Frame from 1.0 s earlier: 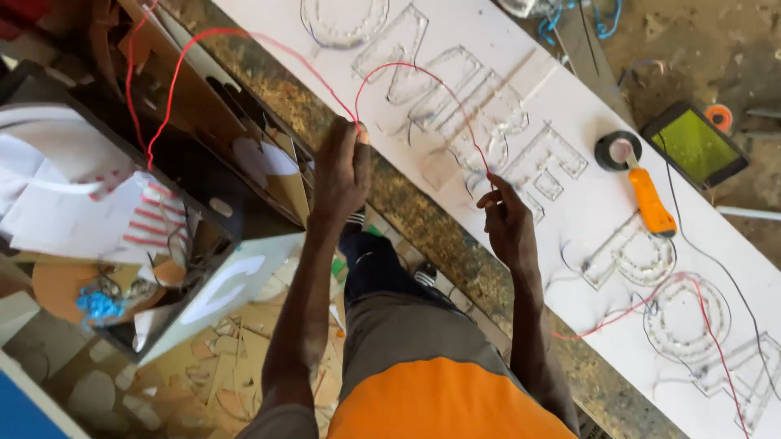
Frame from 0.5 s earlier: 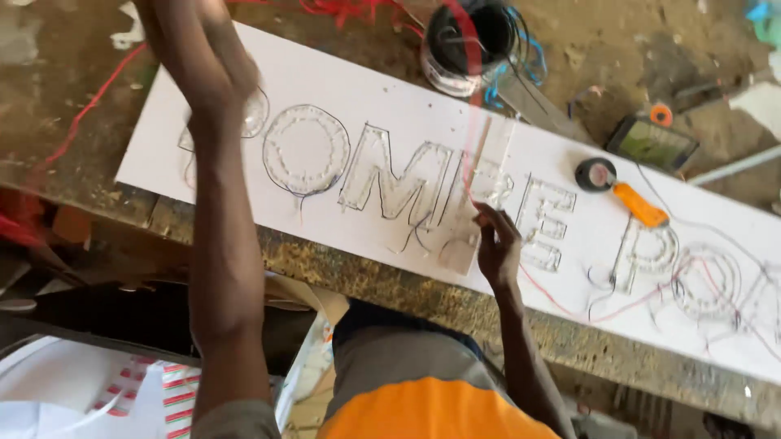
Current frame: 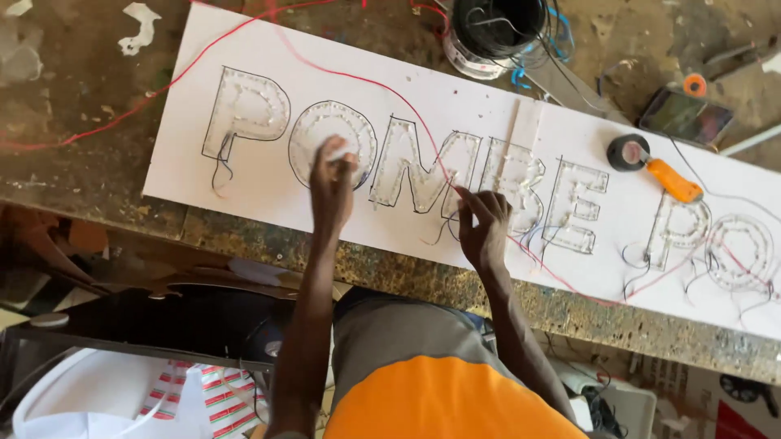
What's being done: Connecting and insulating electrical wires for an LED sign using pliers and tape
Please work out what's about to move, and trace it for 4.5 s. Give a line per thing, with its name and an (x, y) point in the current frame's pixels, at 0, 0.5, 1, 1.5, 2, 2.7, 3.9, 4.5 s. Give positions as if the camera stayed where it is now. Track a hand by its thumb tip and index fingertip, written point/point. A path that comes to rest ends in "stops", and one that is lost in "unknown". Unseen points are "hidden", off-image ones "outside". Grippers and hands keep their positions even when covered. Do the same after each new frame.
long red wire: (427, 137) (361, 178) (347, 214) (240, 220) (200, 201) (225, 51) (545, 267) (762, 316)
left hand: (351, 154)/(338, 137) (266, 118)/(283, 108) (320, 140)/(328, 124) (308, 203)/(313, 181) (150, 184)/(141, 164) (40, 1)/outside (499, 187)/(494, 164) (724, 270)/(718, 270)
right hand: (463, 202)/(457, 191) (410, 197)/(401, 189) (406, 204)/(407, 180) (254, 203)/(264, 203) (249, 202)/(242, 191) outside (577, 263)/(575, 254) (709, 295)/(712, 281)

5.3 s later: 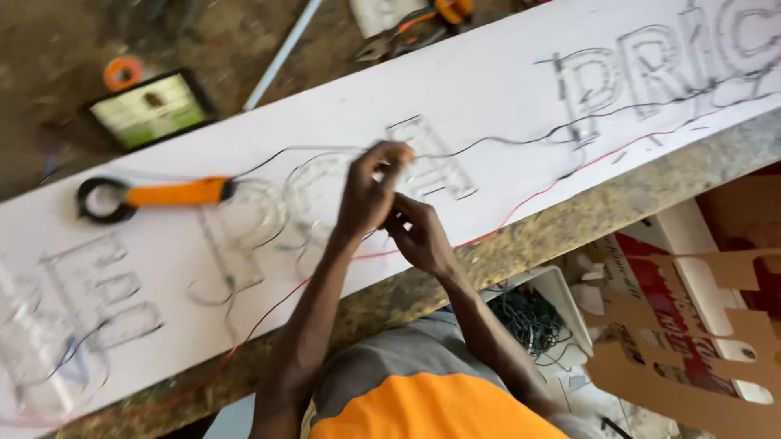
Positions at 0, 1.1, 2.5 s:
long red wire: (366, 256) (366, 256) (490, 253)
orange and black combination pliers: (451, 10) (383, 154) (542, 234)
left hand: (408, 152)/(413, 154) (410, 143)/(393, 132) (500, 231)/(501, 227)
right hand: (384, 221)/(376, 216) (417, 185)/(410, 182) (529, 242)/(508, 227)

